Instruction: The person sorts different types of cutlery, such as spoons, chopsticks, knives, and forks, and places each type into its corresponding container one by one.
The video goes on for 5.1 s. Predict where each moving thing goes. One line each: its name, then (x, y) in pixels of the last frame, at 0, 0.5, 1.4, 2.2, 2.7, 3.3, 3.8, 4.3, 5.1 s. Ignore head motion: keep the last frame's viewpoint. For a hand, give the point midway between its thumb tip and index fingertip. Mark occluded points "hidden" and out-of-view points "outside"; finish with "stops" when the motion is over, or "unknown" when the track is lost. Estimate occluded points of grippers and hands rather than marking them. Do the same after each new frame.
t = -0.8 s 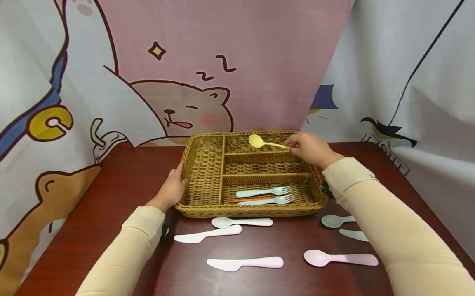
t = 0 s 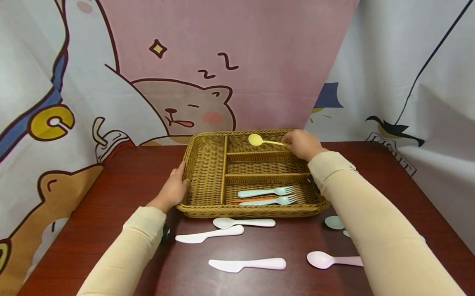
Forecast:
yellow plastic spoon: (268, 142) (267, 144) (266, 150) (255, 151) stops
right hand: (292, 144) (290, 144) (289, 144) (289, 142) (293, 137) (309, 140) (324, 160) (336, 182) (341, 225)

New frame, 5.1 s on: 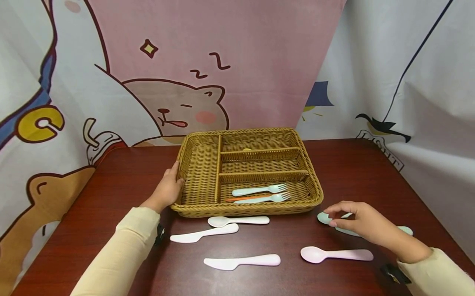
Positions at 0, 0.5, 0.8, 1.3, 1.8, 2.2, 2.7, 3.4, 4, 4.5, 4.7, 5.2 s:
pink plastic spoon: (335, 254) (335, 254) (335, 254) (335, 255) (336, 255) (334, 252) (331, 231) (323, 194) (303, 167) (291, 152) (287, 150) (277, 144)
right hand: (333, 220) (342, 240) (348, 248) (354, 258) (356, 260) (354, 258) (347, 237) (340, 201) (323, 172) (311, 157) (307, 153) (297, 145)

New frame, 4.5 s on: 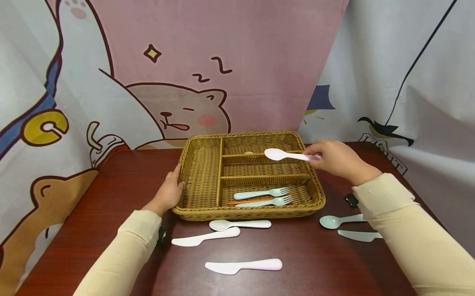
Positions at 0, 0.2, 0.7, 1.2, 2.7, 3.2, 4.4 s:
pink plastic spoon: (292, 155) (289, 153) (279, 147) (271, 147) (262, 150) (261, 151) hidden
right hand: (312, 160) (309, 156) (299, 148) (290, 149) (281, 149) (280, 149) (275, 139)

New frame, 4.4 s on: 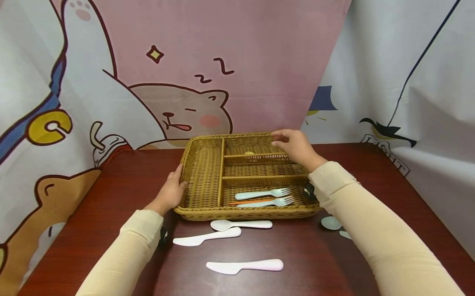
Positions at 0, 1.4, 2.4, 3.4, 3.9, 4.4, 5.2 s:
right hand: (277, 140) (269, 177) (265, 220) (264, 230) (263, 231) (263, 232) (262, 235)

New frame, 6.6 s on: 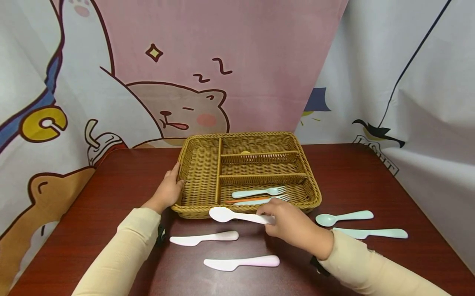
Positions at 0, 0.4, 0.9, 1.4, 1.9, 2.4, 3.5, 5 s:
white plastic spoon: (241, 216) (249, 196) (260, 177) (268, 161) (270, 150) (266, 147) (261, 147) (263, 150)
right hand: (268, 222) (276, 203) (284, 183) (291, 166) (292, 155) (287, 150) (281, 148) (284, 143)

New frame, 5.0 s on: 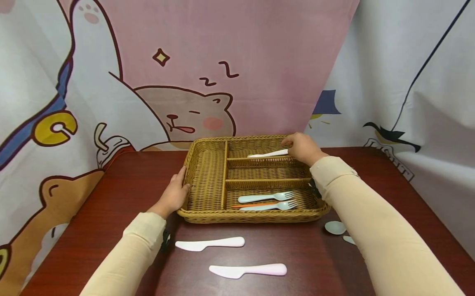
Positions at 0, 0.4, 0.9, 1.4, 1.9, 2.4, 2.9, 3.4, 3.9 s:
right hand: (292, 147) (296, 145) (311, 147) (325, 156) (340, 169) (354, 186) (365, 204) (371, 218) (373, 226)

